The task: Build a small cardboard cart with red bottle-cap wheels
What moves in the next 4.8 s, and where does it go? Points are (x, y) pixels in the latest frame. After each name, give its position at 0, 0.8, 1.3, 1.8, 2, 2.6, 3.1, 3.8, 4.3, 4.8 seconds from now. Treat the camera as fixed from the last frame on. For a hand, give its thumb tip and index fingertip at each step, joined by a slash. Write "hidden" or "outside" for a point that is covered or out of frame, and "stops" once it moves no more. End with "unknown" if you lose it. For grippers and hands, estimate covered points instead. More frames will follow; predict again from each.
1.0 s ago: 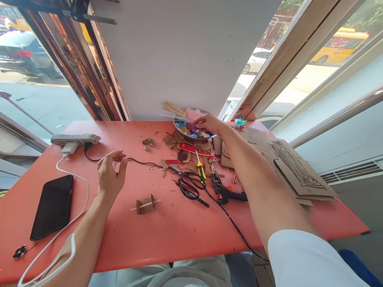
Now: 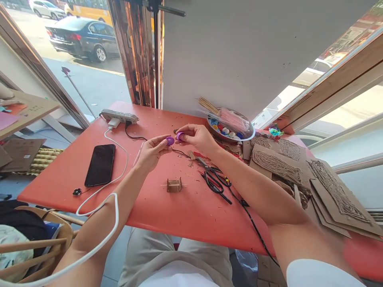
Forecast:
purple bottle cap: (170, 141) (171, 144) (179, 143) hidden hidden hidden hidden hidden hidden hidden
purple bottle cap: (180, 136) (178, 144) (183, 141) hidden hidden hidden hidden hidden hidden hidden
left hand: (170, 140)/(168, 137) (176, 147)/(169, 140) (179, 148)/(176, 139) (177, 146)/(172, 143) (178, 147)/(174, 143) stops
right hand: (169, 137)/(175, 136) (172, 142)/(176, 144) (175, 143)/(175, 143) (218, 126)/(219, 125) (218, 125)/(213, 127) unknown

